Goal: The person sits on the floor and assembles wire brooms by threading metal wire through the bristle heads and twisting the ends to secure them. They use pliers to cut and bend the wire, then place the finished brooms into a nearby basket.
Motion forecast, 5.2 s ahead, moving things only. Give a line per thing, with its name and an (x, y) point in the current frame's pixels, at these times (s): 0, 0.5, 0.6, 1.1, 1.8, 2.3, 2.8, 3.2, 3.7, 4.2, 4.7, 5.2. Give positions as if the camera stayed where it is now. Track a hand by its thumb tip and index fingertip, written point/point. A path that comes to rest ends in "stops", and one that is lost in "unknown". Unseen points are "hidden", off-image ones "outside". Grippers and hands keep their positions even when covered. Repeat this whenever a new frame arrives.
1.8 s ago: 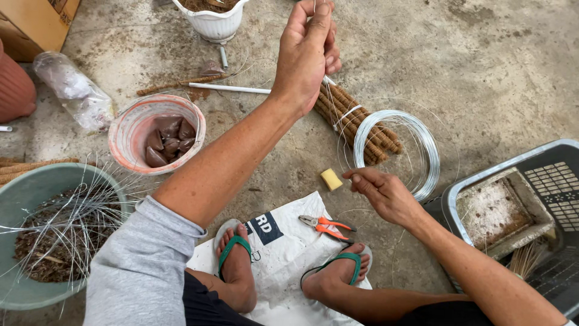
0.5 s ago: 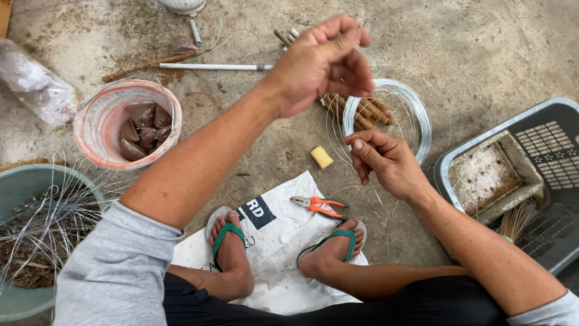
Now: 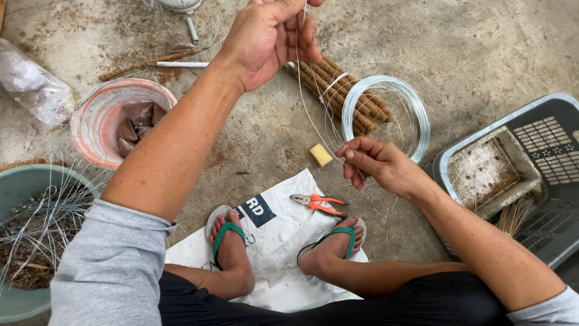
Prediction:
long thin bent wire strands: (299, 81) (299, 78) (302, 80) (345, 108) (354, 109) (347, 98) (346, 97) (343, 96) (344, 99) (346, 100) (338, 81) (329, 82)
left hand: outside/(317, 6) (304, 0)/(318, 16) (306, 5)/(317, 23) (362, 107)/(359, 104) (357, 105)/(360, 111) (345, 88)/(349, 91) (342, 80)/(354, 76) (339, 73)/(356, 72) (339, 71)/(358, 73) (335, 74)/(354, 75) (321, 40)/(337, 49) (316, 23)/(322, 12)
right hand: (350, 153)/(340, 157) (341, 159)/(336, 172) (339, 161)/(336, 173) (356, 139)/(352, 143) (373, 128)/(364, 120) (373, 131)/(356, 123) (369, 138)/(361, 136) (357, 143)/(353, 147) (353, 142)/(349, 144) (352, 143)/(349, 135) (367, 140)/(360, 136) (378, 140)/(371, 135)

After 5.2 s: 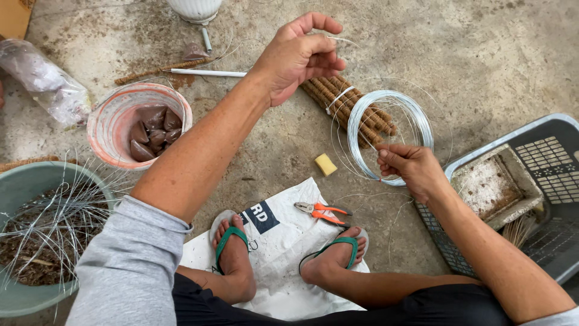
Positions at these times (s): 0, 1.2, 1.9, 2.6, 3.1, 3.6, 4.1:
long thin bent wire strands: (339, 95) (390, 115) (383, 110) (402, 117) (398, 116) (396, 112) (392, 110)
left hand: (331, 41)/(337, 31) (398, 100)/(402, 100) (388, 96)/(386, 95) (403, 118)/(399, 117) (399, 115)/(398, 111) (395, 104)/(394, 103) (387, 99)/(389, 90)
right hand: (383, 153)/(376, 148) (385, 136)/(390, 129) (395, 130)/(388, 122) (405, 130)/(403, 128) (405, 130)/(401, 125) (400, 130)/(392, 125) (391, 135)/(382, 122)

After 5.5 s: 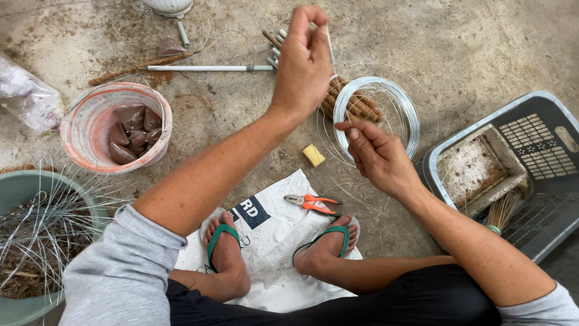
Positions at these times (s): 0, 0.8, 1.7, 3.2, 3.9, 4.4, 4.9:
long thin bent wire strands: (333, 77) (276, 111) (267, 107) (308, 95) (319, 108) (324, 122) (333, 114)
left hand: (326, 29)/(332, 25) outside/(281, 23) outside/(242, 13) outside/(246, 10) (229, 48)/(239, 47) (246, 102)/(247, 102) (250, 82)/(252, 87)
right hand: (351, 134)/(337, 129) (353, 145)/(341, 145) (370, 142)/(356, 131) (374, 154)/(365, 129) (391, 153)/(382, 140) (404, 151)/(392, 138) (414, 147)/(401, 137)

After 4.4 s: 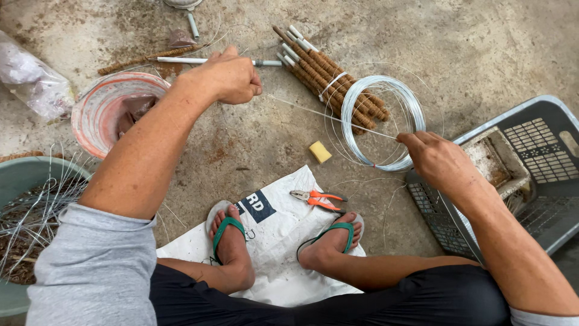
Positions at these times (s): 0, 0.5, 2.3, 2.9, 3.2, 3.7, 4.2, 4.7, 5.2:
long thin bent wire strands: (335, 118) (344, 110) (417, 164) (476, 204) (461, 196) (386, 159) (370, 163) (386, 172) (391, 172)
short thin wire piece: hidden hidden hidden hidden hidden hidden (493, 184) (467, 194) (487, 169)
left hand: (257, 95)/(258, 95) (263, 75)/(265, 80) outside (287, 96)/(284, 91) (327, 148)/(324, 141) (390, 148)/(395, 156) (372, 161)/(374, 171) (384, 174)/(385, 183) (392, 174)/(393, 184)
right hand: (414, 148)/(402, 135) (424, 144)/(411, 135) (417, 165)/(404, 162) (479, 204)/(469, 204) (462, 194)/(453, 193) (387, 204)/(380, 194) (475, 184)/(475, 184) (450, 194)/(452, 202) (468, 164)/(458, 173)

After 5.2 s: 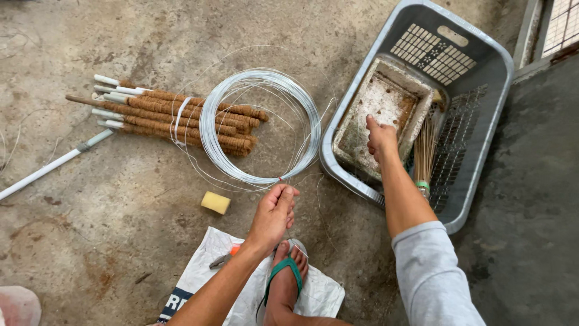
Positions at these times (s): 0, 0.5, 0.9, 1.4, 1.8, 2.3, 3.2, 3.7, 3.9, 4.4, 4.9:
long thin bent wire strands: (288, 186) (281, 182) (285, 184) (285, 186) (302, 189) (243, 167) (104, 174) (37, 177) (43, 181) (48, 175) (82, 172)
short thin wire piece: (373, 131) (380, 115) (397, 121) (379, 153) (379, 153) hidden hidden hidden hidden hidden hidden
white pole with grey end: (47, 168) (47, 168) (47, 168) (47, 168) (47, 168) (47, 168) (47, 168) (47, 168) (44, 179) (41, 192) (30, 208)
left hand: (289, 189)/(297, 195) (283, 186)/(291, 192) (287, 189)/(296, 195) (292, 189)/(301, 195) (299, 181)/(310, 186) (245, 158)/(247, 155) (44, 205)/outside (24, 196)/(11, 183) (24, 192)/(30, 190) (61, 177)/(68, 176) (86, 178)/(104, 172)
right hand: (367, 113)/(364, 125) (373, 113)/(367, 119) (388, 113)/(382, 122) (370, 119)/(388, 117) (305, 209)/(297, 194) (376, 149)/(368, 145) (292, 188)/(291, 170) (348, 199)/(346, 188) (346, 195)/(343, 185) (335, 195)/(329, 185) (230, 267)/(223, 244)

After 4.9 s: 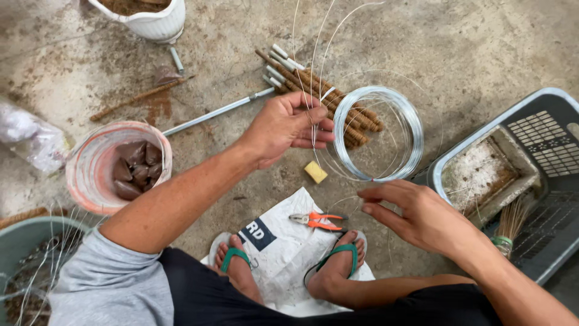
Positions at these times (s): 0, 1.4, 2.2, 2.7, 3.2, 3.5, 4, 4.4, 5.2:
thin curved wire strand: (353, 197) (371, 204) (394, 194) (364, 173) (356, 177) (358, 178) (362, 162) stops
left hand: (318, 108)/(321, 110) (117, 219)/(108, 197) (259, 216)/(265, 193) (362, 168)/(370, 157) (358, 166)/(356, 166) (356, 173)/(352, 177) (361, 159)/(367, 164) (360, 159)/(366, 165) (357, 166)/(357, 156)
right hand: (371, 211)/(364, 195) (347, 206)/(347, 201) (396, 189)/(395, 190) (368, 176)/(363, 170) (369, 185)/(367, 173) (370, 189)/(367, 178) (371, 173)/(372, 169) (366, 178)/(363, 173) (372, 172)/(377, 167)

